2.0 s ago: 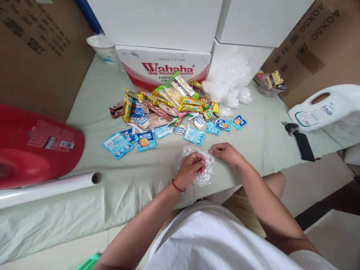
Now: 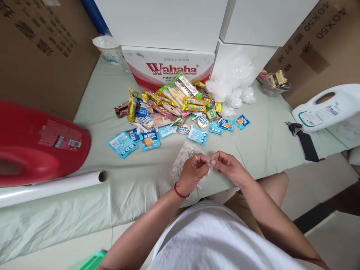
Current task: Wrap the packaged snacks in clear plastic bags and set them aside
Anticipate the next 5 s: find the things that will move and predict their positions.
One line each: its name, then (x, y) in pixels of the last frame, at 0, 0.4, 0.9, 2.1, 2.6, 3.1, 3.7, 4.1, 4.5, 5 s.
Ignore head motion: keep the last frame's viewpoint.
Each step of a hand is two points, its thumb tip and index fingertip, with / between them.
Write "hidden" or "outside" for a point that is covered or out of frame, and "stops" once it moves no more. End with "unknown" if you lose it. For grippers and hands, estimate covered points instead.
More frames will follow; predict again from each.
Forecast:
clear plastic wrap sheet: (190, 164) (198, 161) (194, 181) (183, 170) (172, 170) (171, 173) (185, 175) (183, 169) (192, 151) (189, 152)
left hand: (212, 166)/(208, 165) (204, 168)/(199, 167) (159, 186)/(154, 187) (168, 186)/(176, 183) (209, 159)/(204, 150) (199, 153)/(200, 155) (163, 151)/(162, 156) (159, 149)/(158, 153) (170, 141)/(170, 145) (165, 138)/(163, 141)
right hand: (212, 160)/(214, 163) (211, 157)/(212, 159) (222, 153)/(224, 155) (214, 147)/(217, 152) (212, 149)/(212, 151) (213, 154)/(213, 150) (219, 156)/(221, 159) (222, 142)/(226, 144) (213, 152)/(207, 131) (211, 150)/(207, 148)

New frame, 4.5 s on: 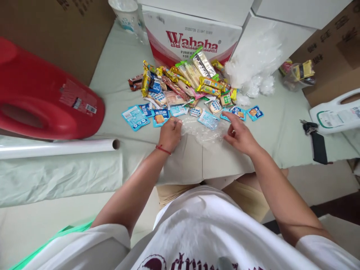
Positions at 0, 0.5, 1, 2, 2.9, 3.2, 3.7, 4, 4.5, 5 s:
clear plastic wrap sheet: (201, 133) (198, 134) (205, 135) (200, 132) (206, 148) (203, 151) (208, 155) (210, 155) (204, 153) (205, 152)
left hand: (180, 121)/(180, 125) (176, 117)/(174, 120) (173, 114)/(171, 116) (174, 116)/(173, 118) (191, 140)/(197, 140) (195, 146)/(197, 141) (191, 168)/(195, 149) (185, 178)/(189, 157) (176, 152)/(178, 144) (190, 140)/(194, 133)
right hand: (222, 137)/(220, 115) (221, 135)/(217, 133) (247, 138)/(241, 140) (217, 144)/(212, 145) (201, 175)/(189, 169) (224, 169)/(214, 162) (247, 157)/(238, 158) (254, 150)/(242, 148) (175, 176)/(167, 170) (174, 179)/(168, 169)

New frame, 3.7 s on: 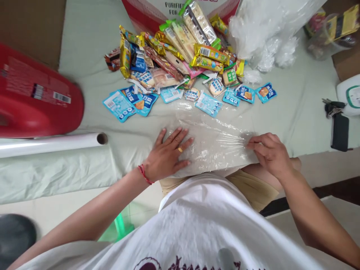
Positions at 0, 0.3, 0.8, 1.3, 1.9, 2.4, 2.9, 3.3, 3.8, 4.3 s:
clear plastic wrap sheet: (209, 146) (211, 146) (204, 144) (205, 143) (206, 145) (196, 147) stops
pair of yellow snack bars: (210, 59) (210, 59) (210, 59) (210, 59) (210, 59) (210, 59) (223, 71) (191, 130) (197, 134) (197, 134)
left hand: (190, 161)/(194, 140) (184, 171)/(188, 149) (171, 146)/(174, 135) (186, 131)/(192, 122) (198, 126)/(194, 109) (195, 122)/(196, 110) (186, 118)/(192, 101) (175, 110)/(181, 94) (181, 119)/(187, 101) (180, 121)/(187, 103)
right hand: (253, 148)/(243, 149) (264, 141)/(248, 138) (173, 170)/(164, 164) (172, 172)/(165, 162) (213, 185)/(199, 181) (231, 91)/(228, 85) (217, 85)/(222, 72) (198, 139)/(194, 122) (197, 116)/(196, 106) unknown

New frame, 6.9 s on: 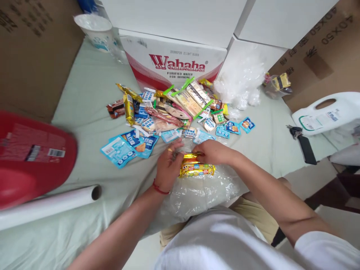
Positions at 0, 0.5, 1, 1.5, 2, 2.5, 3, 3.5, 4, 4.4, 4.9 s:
clear plastic wrap sheet: (200, 184) (200, 184) (202, 181) (197, 182) (196, 184) (196, 187) (206, 181) (211, 179) (207, 178) (195, 181) (184, 175)
pair of yellow snack bars: (198, 170) (198, 170) (198, 170) (198, 170) (195, 172) (197, 173) (203, 170) (203, 169) (205, 171) (201, 171) (191, 174)
yellow snack bar: (198, 165) (198, 165) (198, 165) (198, 165) (194, 166) (196, 167) (201, 164) (200, 164) (200, 165) (198, 166) (189, 165)
gold-yellow snack bar: (190, 157) (196, 157) (197, 157) (194, 157) (194, 160) (196, 162) (197, 160) (196, 160) (195, 161) (197, 162) (188, 160)
left hand: (181, 151)/(184, 145) (186, 158)/(190, 156) (188, 160)/(192, 157) (171, 155)/(161, 130) (165, 168)/(177, 166) (158, 197)/(173, 196) (197, 184)/(208, 176) (197, 185)/(210, 175) (193, 188)/(205, 183) (189, 184)/(202, 185) (187, 206)/(185, 171)
right hand: (200, 157)/(197, 157) (232, 184)/(224, 185) (193, 142)/(193, 134) (197, 145)/(195, 146) (207, 175)/(199, 173) (213, 182)/(205, 181) (231, 173)/(225, 171) (237, 142)/(238, 144) (219, 207)/(215, 203) (216, 171)/(211, 172) (201, 157)/(199, 158)

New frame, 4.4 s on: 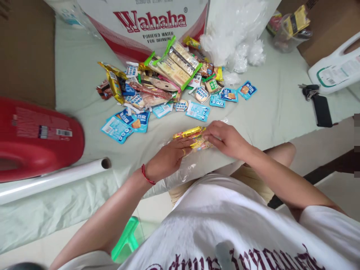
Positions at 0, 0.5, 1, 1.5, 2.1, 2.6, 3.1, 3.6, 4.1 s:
clear plastic wrap sheet: (192, 152) (181, 147) (181, 141) (187, 139) (203, 130) (199, 133) (186, 135) (189, 134) (191, 133)
pair of yellow snack bars: (194, 141) (188, 146) (186, 143) (191, 141) (192, 139) (193, 138) (189, 138) (192, 136) (195, 135)
yellow snack bar: (191, 137) (185, 139) (184, 136) (189, 134) (189, 133) (189, 132) (184, 133) (187, 131) (190, 129)
gold-yellow snack bar: (188, 133) (182, 133) (181, 131) (186, 129) (187, 127) (186, 127) (182, 129) (183, 126) (185, 125)
left hand: (182, 153)/(196, 153) (176, 168)/(171, 139) (158, 139)/(156, 139) (167, 136)/(164, 140) (177, 135)/(178, 134) (188, 143)/(184, 133) (189, 144)/(185, 135) (178, 153)/(179, 137) (189, 149)/(191, 131)
right hand: (205, 138)/(201, 140) (194, 129)/(194, 130) (193, 130)/(192, 132) (203, 123)/(199, 122) (181, 147)/(172, 141) (210, 133)/(220, 114) (193, 126)/(197, 130) (181, 158)/(181, 141) (186, 165)/(181, 149)

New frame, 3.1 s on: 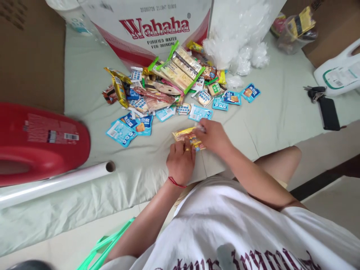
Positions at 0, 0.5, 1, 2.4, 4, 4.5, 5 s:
clear plastic wrap sheet: (189, 138) (191, 138) (193, 136) (248, 111) hidden hidden hidden
pair of yellow snack bars: (191, 141) (194, 139) (197, 138) (244, 112) hidden hidden hidden
yellow snack bar: (187, 136) (189, 134) (192, 132) (253, 110) hidden hidden hidden
gold-yellow snack bar: (184, 132) (185, 130) (187, 129) (260, 108) hidden hidden hidden
left hand: (192, 147)/(188, 138) (180, 156)/(182, 141) (192, 153)/(194, 135) (207, 133)/(207, 132) unknown
right hand: (196, 130)/(200, 133) (184, 162)/(183, 144) (189, 169)/(184, 153) (249, 116)/(251, 114) (306, 17)/(289, 21) (260, 64)/(263, 69) (245, 81)/(244, 81)

